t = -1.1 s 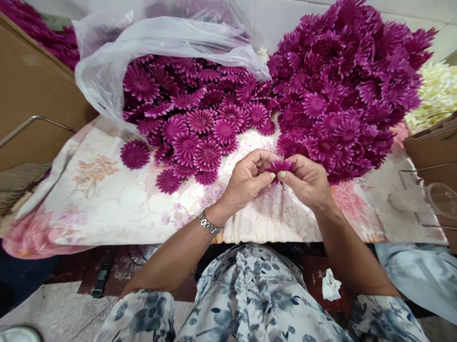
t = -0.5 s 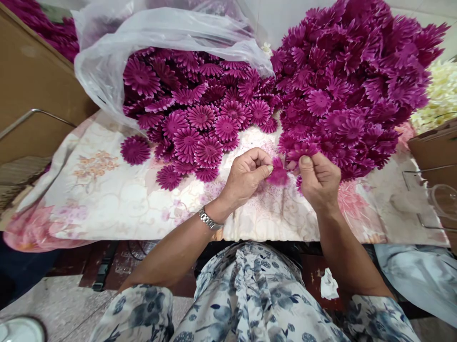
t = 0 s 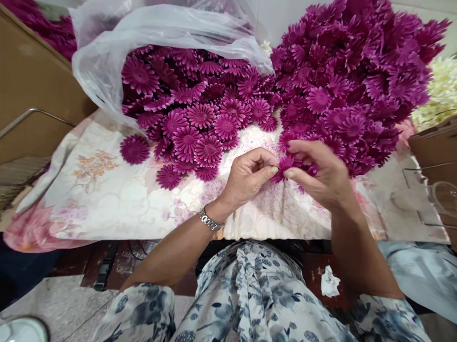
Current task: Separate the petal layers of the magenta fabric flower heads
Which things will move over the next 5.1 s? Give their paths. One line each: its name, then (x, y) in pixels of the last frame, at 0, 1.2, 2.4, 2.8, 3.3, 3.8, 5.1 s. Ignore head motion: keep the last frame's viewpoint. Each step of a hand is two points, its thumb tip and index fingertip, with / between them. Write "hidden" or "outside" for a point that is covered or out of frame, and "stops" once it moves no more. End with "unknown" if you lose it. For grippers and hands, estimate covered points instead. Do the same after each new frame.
magenta fabric flower head: (284, 167) (274, 167) (286, 167) (284, 168) (281, 160) (276, 165) hidden
left hand: (281, 167)/(275, 168) (276, 164)/(272, 154) (280, 170)/(285, 157) (283, 169)/(275, 169) (275, 156)/(265, 158) (274, 159)/(268, 160) (278, 163)/(278, 163)
right hand: (289, 169)/(294, 148) (328, 144)/(335, 130) (290, 165)/(291, 179) (291, 164)/(296, 182) (302, 158)/(298, 175) (371, 148)/(385, 136) (384, 152)/(388, 131)

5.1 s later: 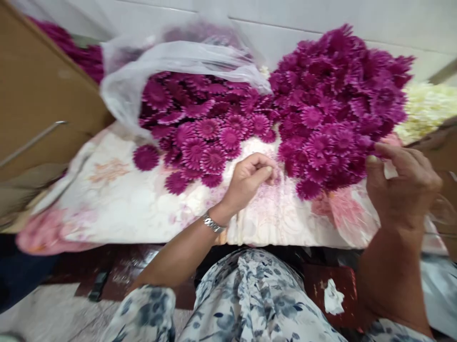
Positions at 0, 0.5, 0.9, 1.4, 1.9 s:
magenta fabric flower head: (211, 179) (211, 179) (207, 175) (236, 178) hidden
left hand: (275, 170)/(276, 171) (221, 196)/(229, 200) (204, 190)/(209, 190) (225, 157)/(241, 162) (232, 142)/(236, 175)
right hand: (368, 161)/(370, 144) (227, 165)/(224, 159) (218, 157)/(218, 153) (240, 176)/(243, 167) (305, 206)/(301, 199)

